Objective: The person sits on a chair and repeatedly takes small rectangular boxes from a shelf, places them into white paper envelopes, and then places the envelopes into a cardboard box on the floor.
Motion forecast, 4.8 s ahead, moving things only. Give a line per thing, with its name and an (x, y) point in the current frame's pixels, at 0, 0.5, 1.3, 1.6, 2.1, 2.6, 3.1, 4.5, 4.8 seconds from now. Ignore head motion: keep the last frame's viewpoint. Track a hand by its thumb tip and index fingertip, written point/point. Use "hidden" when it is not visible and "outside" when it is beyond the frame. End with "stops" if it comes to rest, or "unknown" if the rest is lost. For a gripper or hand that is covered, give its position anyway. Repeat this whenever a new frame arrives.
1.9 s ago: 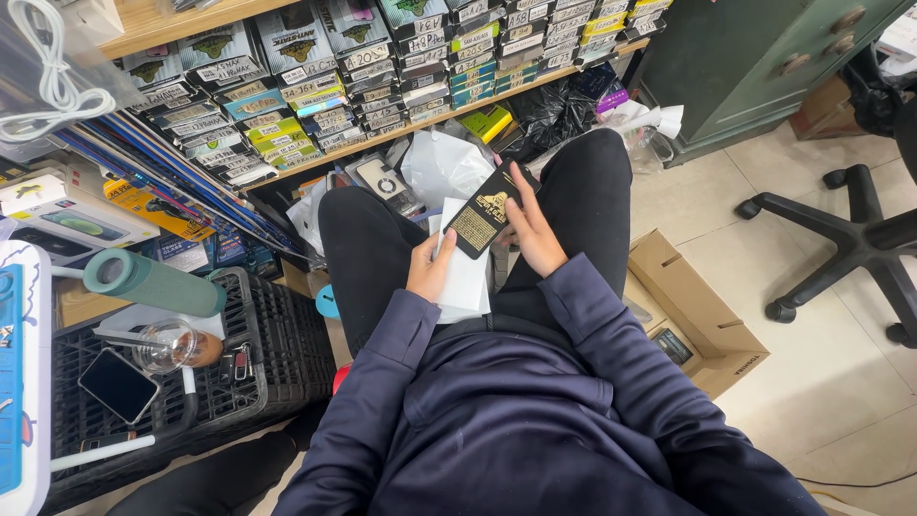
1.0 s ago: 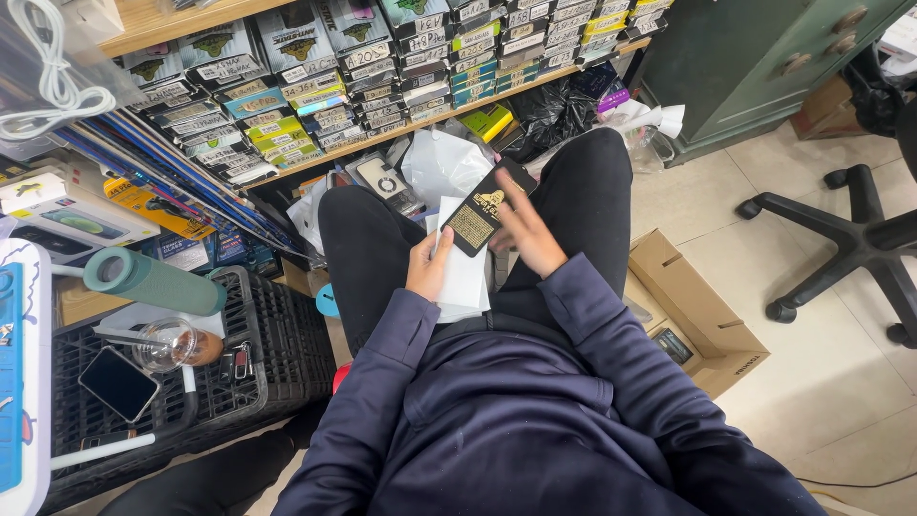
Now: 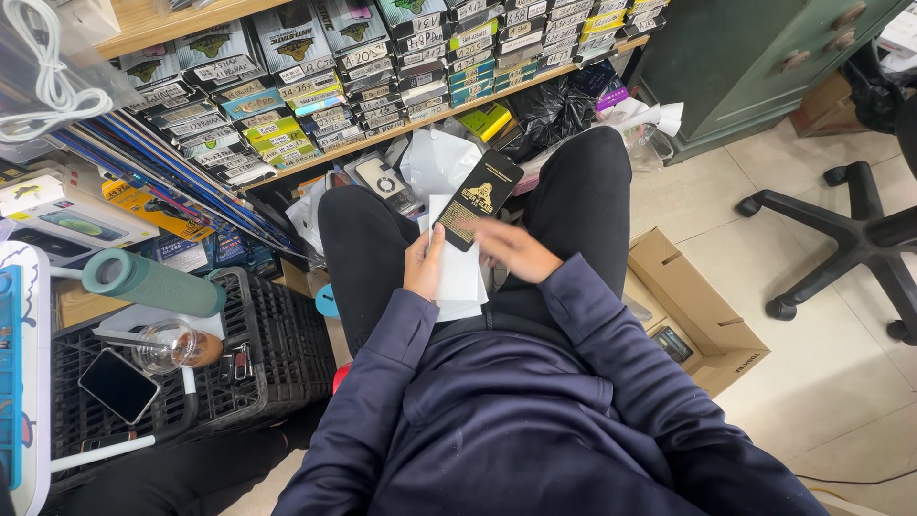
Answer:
right hand: (478, 236)/(462, 223) (462, 243)/(448, 226) (505, 200)/(512, 165) (467, 238)/(452, 227) (462, 252)/(445, 241) (464, 252)/(445, 240) (472, 231)/(467, 198) (493, 209)/(491, 177) (468, 242)/(453, 223)

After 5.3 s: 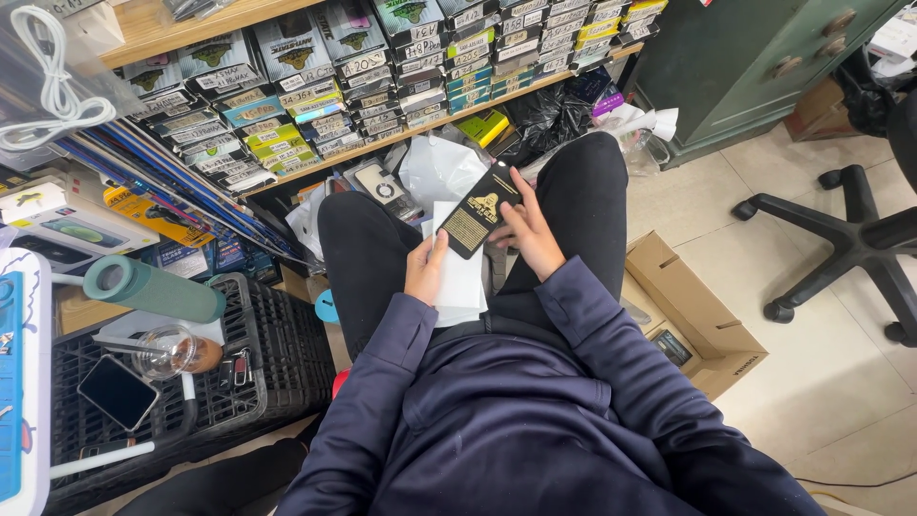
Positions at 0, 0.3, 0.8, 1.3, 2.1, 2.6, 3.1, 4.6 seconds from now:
black screen protector with gold print: (483, 211) (489, 211) (493, 215) (489, 213) (480, 211) (467, 200) (483, 211) (486, 218)
right hand: (505, 205)/(511, 172) (466, 237)/(448, 224) (468, 243)/(449, 233) (465, 245)/(449, 229) (495, 212)/(492, 180) (471, 237)/(451, 249) (471, 235)/(460, 216) (503, 204)/(513, 171)

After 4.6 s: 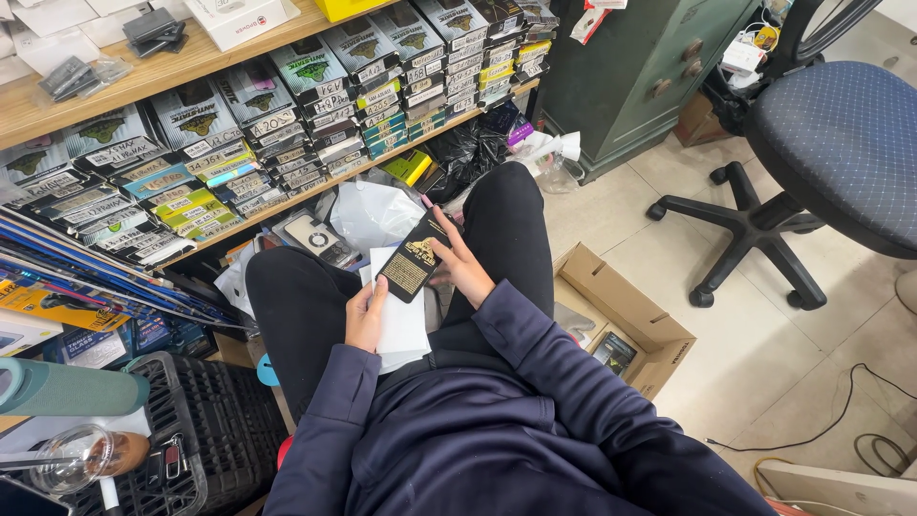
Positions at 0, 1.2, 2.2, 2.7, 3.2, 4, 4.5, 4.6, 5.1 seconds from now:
black screen protector with gold print: (417, 255) (408, 249) (421, 253) (422, 254) (418, 250) (454, 208) (435, 225) (435, 228) (420, 253)
left hand: (387, 276)/(397, 277) (382, 274)/(388, 272) (388, 275)/(398, 281) (387, 277)/(398, 284) (397, 277)/(400, 277) (410, 286)/(408, 291) stops
right hand: (430, 241)/(435, 208) (425, 248)/(424, 214) (408, 266)/(393, 249) (397, 280)/(382, 269) (423, 252)/(426, 236) (459, 220)/(465, 201) (444, 229)/(441, 215) (442, 229)/(435, 218) (429, 254)/(433, 209)

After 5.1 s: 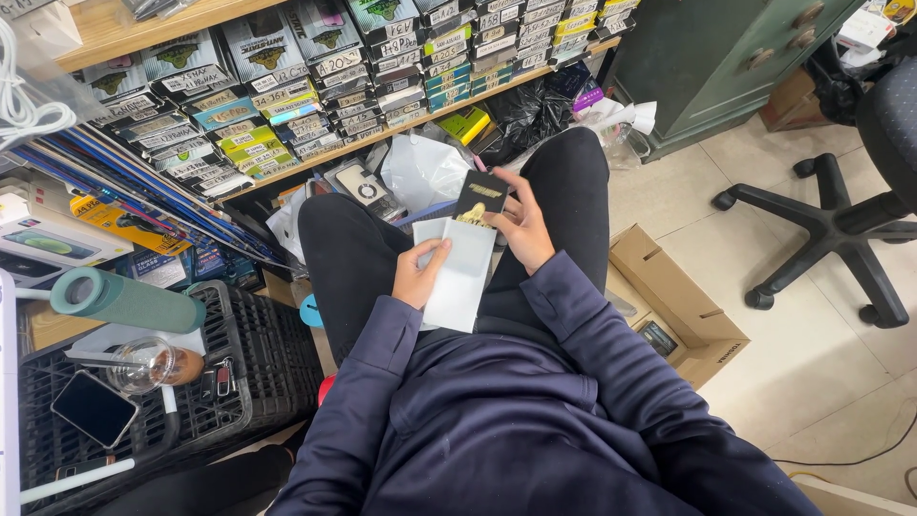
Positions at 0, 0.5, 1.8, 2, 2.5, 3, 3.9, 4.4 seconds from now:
white paper sleeves: (456, 274) (447, 268) (454, 274) (454, 274) (438, 268) (430, 268) (449, 275) (445, 267)
clear plastic packet: hidden hidden (646, 355) (648, 352) (603, 243) hidden hidden hidden
left hand: (452, 242)/(455, 244) (434, 238)/(440, 238) (455, 246)/(464, 240) (450, 249)/(465, 240) (429, 244)/(438, 230) (416, 242)/(422, 227) (447, 249)/(433, 221) (443, 238)/(447, 241)
right hand: (483, 215)/(493, 168) (466, 237)/(463, 214) (665, 358)/(666, 350) (672, 352)/(684, 347) (587, 216)/(594, 192) (547, 207)/(561, 178) (459, 229)/(457, 213) (470, 211)/(462, 205)

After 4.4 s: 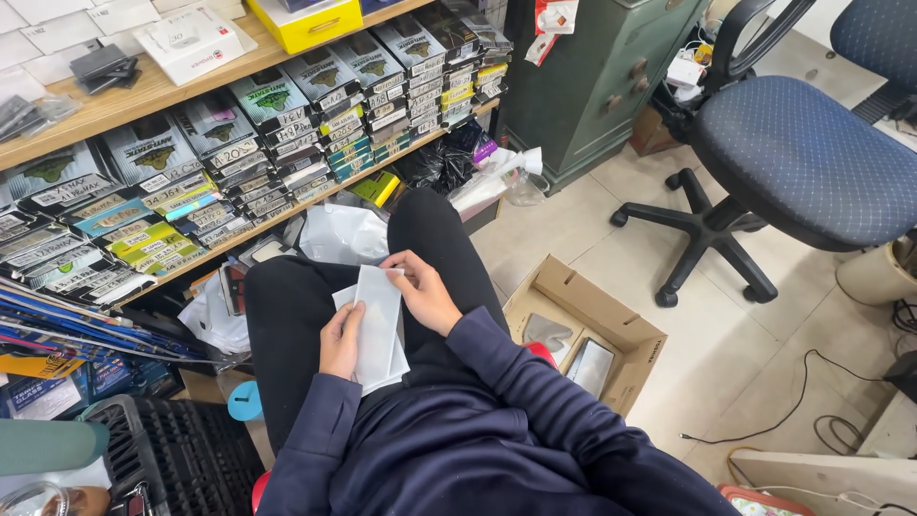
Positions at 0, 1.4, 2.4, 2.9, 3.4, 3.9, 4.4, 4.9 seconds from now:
black screen protector with gold print: hidden (401, 258) (423, 246) (404, 270) (390, 270) (387, 268) (380, 267) (378, 267)
left hand: (369, 300)/(375, 302) (390, 308)/(386, 300) (380, 305)/(380, 310) (381, 305)/(388, 302) (367, 304)/(373, 296) (364, 301)/(372, 296) stops
right hand: (390, 270)/(381, 266) (393, 261)/(394, 272) (447, 224)/(435, 218) (416, 245)/(413, 239) (372, 327)/(354, 301) (378, 308)/(364, 296) (375, 303)/(364, 289) (393, 269)/(386, 257)

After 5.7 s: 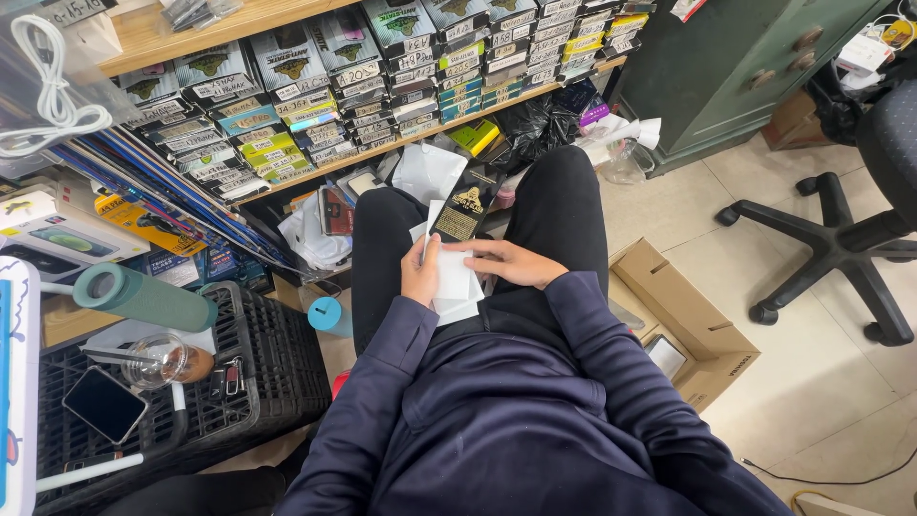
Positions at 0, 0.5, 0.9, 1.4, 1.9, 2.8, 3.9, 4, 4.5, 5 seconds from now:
black screen protector with gold print: (464, 205) (482, 211) (492, 215) (486, 219) (484, 215) (471, 209) (465, 204) (466, 209) (475, 212) (489, 211)
left hand: (442, 235)/(447, 229) (454, 237)/(460, 232) (462, 242)/(467, 234) (461, 242)/(467, 237) (457, 241)/(463, 234) (447, 235)/(451, 229) (442, 234)/(446, 228) (446, 234)/(451, 228) (452, 237)/(456, 230) (455, 239)/(463, 236)
right hand: (463, 261)/(449, 247) (469, 232)/(460, 217) (499, 202)/(512, 169) (499, 204)/(505, 173) (498, 202)/(506, 172) (471, 231)/(460, 217) (469, 236)/(454, 236) (486, 214)/(480, 192) (468, 230)/(457, 215) (465, 241)/(450, 232)

